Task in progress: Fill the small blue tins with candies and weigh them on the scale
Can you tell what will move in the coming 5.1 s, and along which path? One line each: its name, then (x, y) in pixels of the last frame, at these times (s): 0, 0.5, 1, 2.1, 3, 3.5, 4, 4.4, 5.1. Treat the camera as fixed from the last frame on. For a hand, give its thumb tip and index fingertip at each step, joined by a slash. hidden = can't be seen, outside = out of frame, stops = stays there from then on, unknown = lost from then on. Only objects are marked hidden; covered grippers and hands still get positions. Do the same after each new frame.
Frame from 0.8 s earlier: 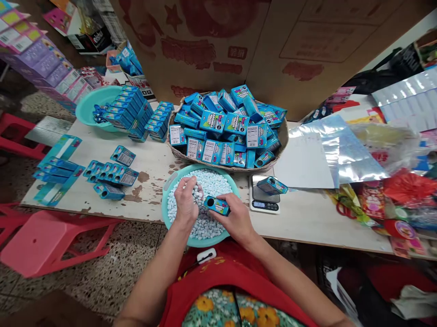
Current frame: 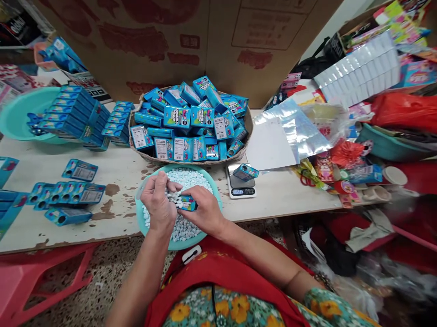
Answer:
small blue candy tin: (186, 203) (187, 201) (208, 194) (189, 197) (190, 195) (191, 193) (205, 192) (203, 196) (189, 199)
left hand: (164, 171)/(168, 184) (168, 171)/(174, 178) (189, 181)/(185, 177) unknown
right hand: (178, 208)/(180, 196) (177, 205)/(180, 193) (201, 200)/(206, 186) (177, 204)/(180, 192) (179, 202)/(182, 188) (183, 199)/(185, 186) (198, 196)/(203, 185) (195, 201)/(200, 190) (186, 204)/(186, 193)

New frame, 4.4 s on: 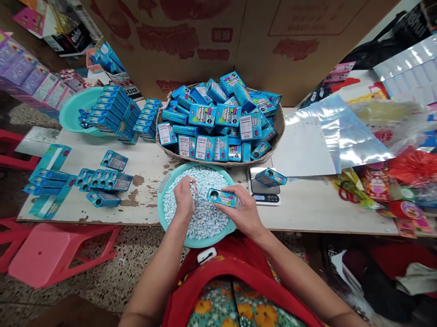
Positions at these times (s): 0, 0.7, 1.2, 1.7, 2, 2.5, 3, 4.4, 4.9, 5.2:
small blue candy tin: (223, 198) (208, 199) (256, 204) (308, 202) stops
small blue candy tin: (271, 178) (271, 178) (271, 178) (271, 178) (273, 176) (220, 194) (224, 192) hidden (274, 178) (274, 178)
small blue candy tin: (205, 147) (205, 147) (205, 147) (205, 147) (205, 147) (205, 147) (205, 147) (199, 143) (229, 201) (246, 199)
left hand: (190, 176)/(194, 183) (195, 172)/(195, 179) (195, 169)/(197, 175) (202, 173)/(201, 179) (208, 182)/(206, 184) (193, 173)/(206, 175) (192, 180)/(194, 180) (207, 142)/(201, 139) (195, 190)/(186, 188) unknown
right hand: (216, 203)/(222, 192) (206, 204)/(207, 194) (264, 208)/(271, 196) (306, 197)/(328, 193) (276, 179)/(283, 174) (214, 200)/(218, 187) (220, 203)/(225, 190) (319, 151)/(283, 146) (241, 213)/(238, 204) (253, 212)/(252, 203)

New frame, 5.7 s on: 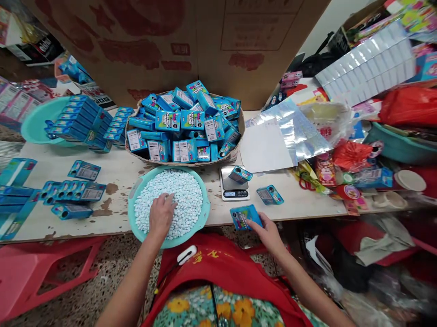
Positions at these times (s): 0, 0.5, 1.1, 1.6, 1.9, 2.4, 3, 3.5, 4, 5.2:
small blue candy tin: (240, 175) (240, 175) (204, 193) (182, 193) (140, 186) (98, 196) stops
small blue candy tin: (246, 217) (224, 212) (221, 214) (221, 214) (221, 214) (223, 207) (210, 216) (207, 205) (195, 206) (167, 205)
left hand: (175, 204)/(174, 197) (165, 194)/(163, 192) (171, 198)/(176, 197) (158, 206)/(163, 187) (128, 196)/(120, 187) (100, 203)/(79, 202) (200, 226)/(200, 208) (151, 207)/(145, 197) (165, 191)/(164, 192) (128, 185)/(137, 192)
right hand: (247, 219)/(247, 213) (231, 207)/(241, 192) (198, 202)/(201, 190) (170, 205)/(174, 192) (187, 202)/(192, 183) (220, 209)/(224, 203) (209, 205)/(202, 212) (202, 204)/(205, 193) (188, 207)/(193, 196) (154, 217)/(161, 201)

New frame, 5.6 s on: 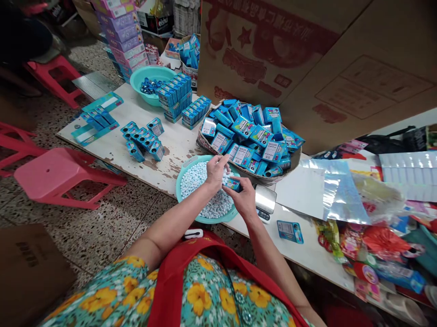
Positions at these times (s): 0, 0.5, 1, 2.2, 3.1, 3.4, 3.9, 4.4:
small blue candy tin: (232, 183) (238, 182) (237, 179) (247, 191) (226, 180) (227, 178) (231, 177) (227, 175)
left hand: (231, 154)/(227, 164) (235, 151)/(232, 160) (241, 155)/(240, 160) (222, 170)/(219, 173) (228, 151)/(223, 160) (233, 150)/(229, 157) (238, 148)/(231, 153) (232, 147)/(228, 154)
right hand: (226, 186)/(231, 177) (230, 184)/(236, 175) (233, 183)/(238, 174) (248, 192)/(253, 185) (223, 184)/(228, 175) (228, 182)/(233, 173) (233, 179)/(237, 170) (231, 175)/(234, 167)

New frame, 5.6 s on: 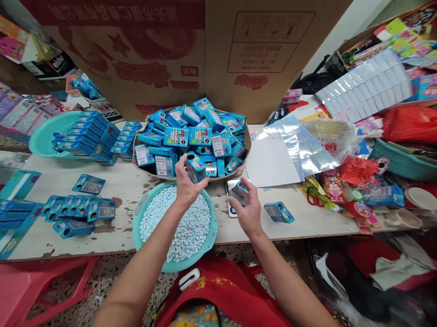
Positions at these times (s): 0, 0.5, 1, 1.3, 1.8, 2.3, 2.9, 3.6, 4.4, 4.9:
small blue candy tin: (195, 167) (257, 197) (232, 202) (189, 214) (174, 217) (170, 212) (168, 213) (174, 207) (194, 205) (174, 212)
left hand: (208, 179)/(187, 157) (172, 206)/(167, 197) (174, 203)/(173, 203) (154, 200)/(156, 204) (142, 197)/(147, 205) (137, 191)/(141, 194) (139, 188)/(142, 192) (128, 190)/(139, 187) (167, 197)/(168, 205) (139, 194)/(146, 203)
right hand: (230, 198)/(242, 179) (252, 196)/(253, 191) (228, 202)/(232, 194) (182, 223)/(187, 211) (167, 225)/(168, 213) (164, 220)/(162, 208) (162, 221)/(162, 207) (171, 216)/(172, 201) (189, 213)/(191, 201) (166, 221)/(169, 209)

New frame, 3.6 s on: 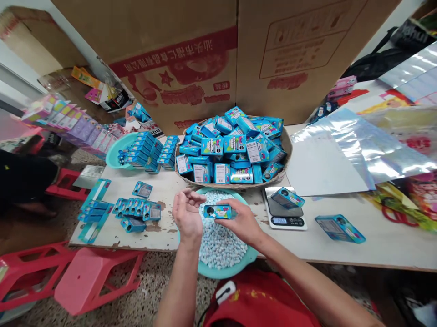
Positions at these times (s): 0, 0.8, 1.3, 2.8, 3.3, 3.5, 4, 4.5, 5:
small blue candy tin: (218, 212) (235, 211) (217, 217) (212, 240) (261, 237) (303, 248) (286, 238) stops
left hand: (184, 194)/(190, 192) (209, 202)/(210, 209) (190, 198)/(195, 206) (183, 214)/(187, 219) (202, 211)/(202, 215) (219, 216)/(217, 213) (286, 198)/(291, 198) (295, 190)/(302, 191) (248, 205)/(246, 203)
right hand: (217, 220)/(217, 206) (233, 219)/(234, 207) (213, 225)/(214, 213) (205, 252)/(209, 228) (261, 250)/(260, 230) (298, 255)/(299, 242) (283, 243)/(285, 232) (286, 242)/(288, 232) (286, 246)/(291, 231)

